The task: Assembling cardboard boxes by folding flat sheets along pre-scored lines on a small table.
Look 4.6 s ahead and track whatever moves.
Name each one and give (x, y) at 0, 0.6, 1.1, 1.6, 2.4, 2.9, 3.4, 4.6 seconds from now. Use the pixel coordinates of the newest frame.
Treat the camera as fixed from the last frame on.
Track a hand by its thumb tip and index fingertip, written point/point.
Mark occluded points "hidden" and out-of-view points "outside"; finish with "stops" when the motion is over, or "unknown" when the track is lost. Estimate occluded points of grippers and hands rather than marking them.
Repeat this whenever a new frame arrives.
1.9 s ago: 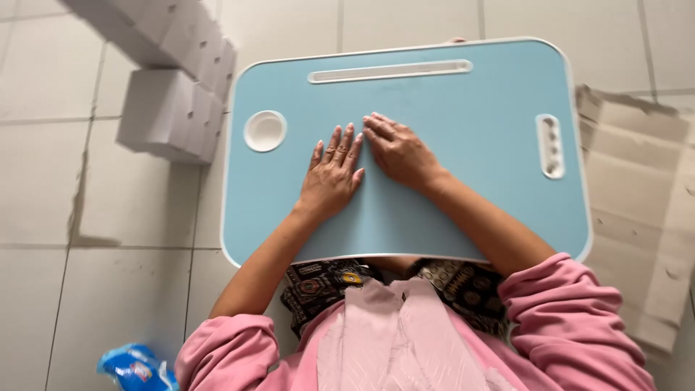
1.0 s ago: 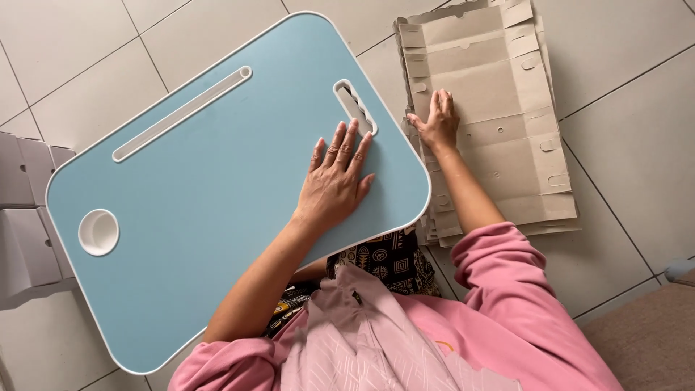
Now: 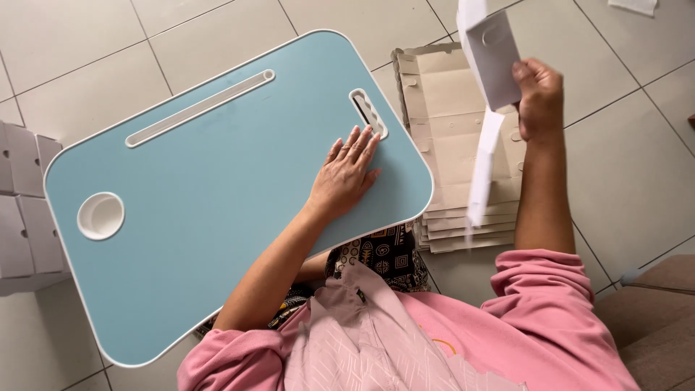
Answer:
flat cardboard box blank, brown inside and white outside: (489, 103) (264, 191) (254, 201) (286, 209) (289, 207) (286, 202) (287, 209) (269, 190)
left hand: (379, 169)/(374, 135) (181, 175)/(134, 160) (310, 326)/(280, 278) (284, 340)/(271, 317) (327, 294)/(323, 273) (315, 291)/(314, 268) (282, 310)/(283, 295) (307, 226)/(309, 193)
right hand: (519, 67)/(507, 67) (231, 244)/(206, 219) (382, 261)/(373, 210) (405, 279)/(397, 267) (367, 252)/(359, 238) (336, 295)/(323, 267) (388, 260)/(370, 251) (337, 154)/(314, 140)

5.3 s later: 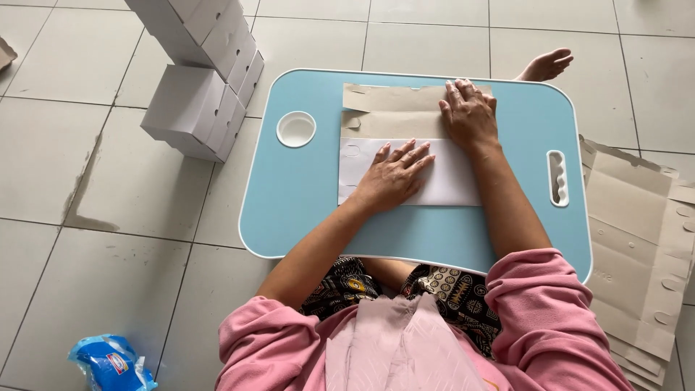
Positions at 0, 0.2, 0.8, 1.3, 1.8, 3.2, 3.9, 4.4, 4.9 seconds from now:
flat cardboard box blank, brown inside and white outside: (413, 143) (415, 142) (415, 145) (412, 148) (421, 156) (420, 155) (423, 158) (420, 156) (413, 155)
left hand: (422, 182)/(431, 155) (424, 180)/(433, 154) (387, 141)/(376, 115) (363, 128)/(354, 113) (402, 140)/(399, 117) (345, 108)/(327, 84) (361, 129)/(346, 88) (366, 129)/(358, 96) (400, 143)/(386, 112)
right hand: (442, 99)/(449, 82) (444, 98)/(454, 75) (461, 88)/(462, 96) (459, 89)/(462, 99) (410, 133)/(415, 118) (360, 158)/(351, 135) (372, 175)/(372, 143) (419, 132)/(434, 104) (443, 126)/(460, 109)

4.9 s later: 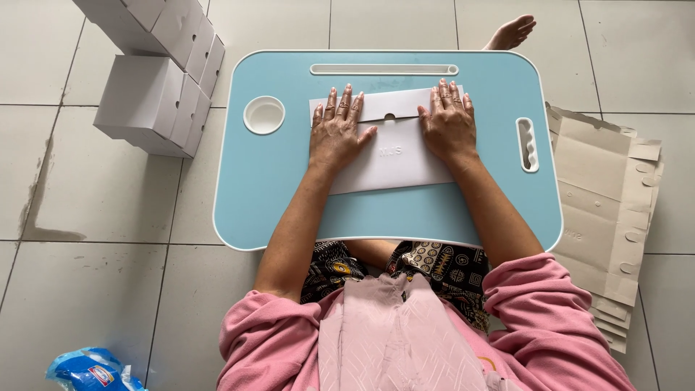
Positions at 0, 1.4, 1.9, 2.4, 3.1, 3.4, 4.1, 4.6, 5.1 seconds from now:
left hand: (377, 127)/(360, 96) (376, 125)/(352, 93) (368, 177)/(345, 144) (369, 182)/(356, 161) (366, 115)/(340, 90) (364, 116)/(339, 89) (363, 115)/(340, 89) (396, 145)/(390, 112) (391, 143)/(385, 113)
right hand: (418, 107)/(435, 88) (411, 120)/(432, 90) (411, 118)/(433, 89) (410, 119)/(432, 91) (400, 128)/(407, 101) (373, 132)/(372, 107) (387, 146)/(390, 116) (417, 114)/(427, 88) (417, 114)/(427, 89)

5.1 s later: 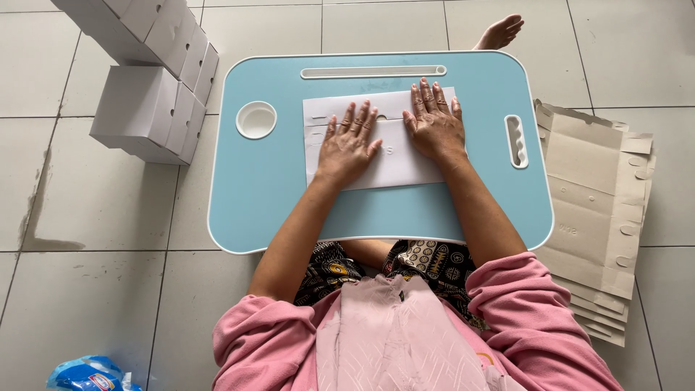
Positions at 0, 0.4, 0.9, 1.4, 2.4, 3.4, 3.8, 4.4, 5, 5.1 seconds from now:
left hand: (380, 141)/(373, 112) (353, 122)/(339, 96) (351, 122)/(337, 95) (352, 123)/(338, 96) (339, 136)/(331, 108) (404, 148)/(404, 118) (345, 125)/(338, 97) (344, 121)/(336, 94) (363, 164)/(353, 134) (353, 161)/(339, 131)
right hand: (405, 112)/(414, 87) (398, 116)/(406, 91) (403, 112)/(421, 87) (392, 121)/(398, 92) (403, 113)/(416, 89) (420, 102)/(434, 79) (419, 103)/(434, 80) (389, 120)/(398, 94) (407, 106)/(419, 83) (398, 110)/(410, 84)

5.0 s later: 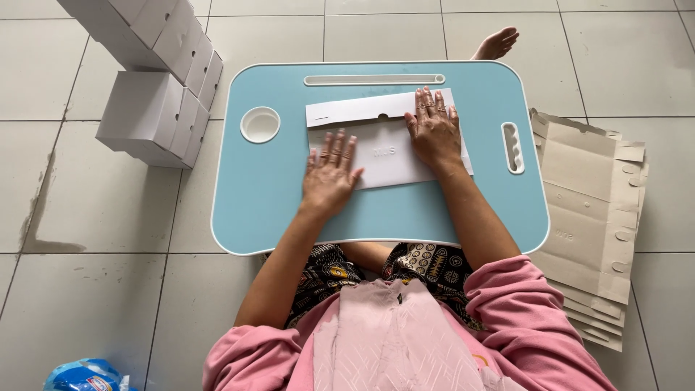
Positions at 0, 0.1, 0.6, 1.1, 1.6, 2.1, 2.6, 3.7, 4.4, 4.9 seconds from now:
flat cardboard box blank, brown inside and white outside: (387, 139) (386, 139) (386, 140) (388, 139) (388, 148) (392, 171) (394, 168) (389, 168) (399, 162) (389, 155)
left hand: (362, 170)/(352, 140) (353, 166)/(339, 138) (353, 167)/(338, 138) (354, 168)/(340, 139) (334, 155)/(329, 124) (335, 225)/(339, 225) (352, 248)/(351, 241) (323, 239)/(323, 239) (323, 238)/(337, 240) (321, 238)/(330, 237)
right hand: (405, 114)/(418, 92) (397, 117)/(409, 93) (372, 165)/(367, 136) (427, 133)/(431, 106) (431, 127)/(436, 126) (467, 227)/(462, 226) (429, 241)/(433, 227) (464, 235)/(477, 202) (479, 234)/(484, 219) (423, 245)/(419, 237)

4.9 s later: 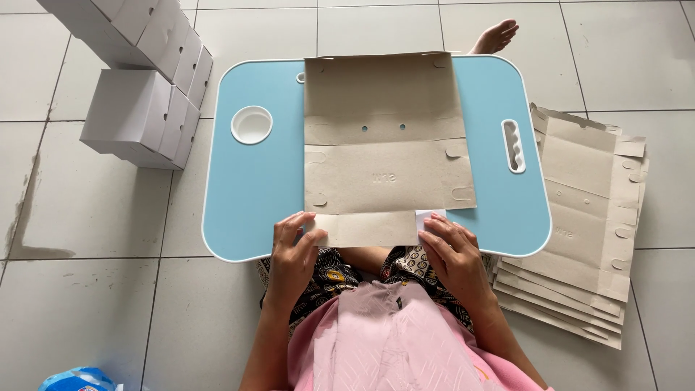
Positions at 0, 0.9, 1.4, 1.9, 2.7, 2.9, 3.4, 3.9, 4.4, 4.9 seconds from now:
flat cardboard box blank, brown inside and white outside: (386, 150) (369, 145) (364, 143) (363, 142) (362, 144) (362, 143) (373, 140) stops
left hand: (317, 235)/(326, 234) (384, 264)/(402, 227) (372, 261)/(403, 227) (369, 259)/(406, 226) (283, 171)/(277, 143) (299, 158)/(296, 120) (393, 154)/(392, 119) (389, 157)/(391, 125) (402, 177)/(405, 147) (404, 183)/(408, 150)
right hand: (421, 241)/(417, 232) (456, 213)/(446, 200) (448, 161)/(441, 136) (403, 133)/(416, 97) (372, 158)/(380, 127) (373, 158)/(381, 127) (389, 145)/(394, 115) (409, 148)/(391, 114) (437, 108)/(434, 73) (410, 66)/(408, 55)

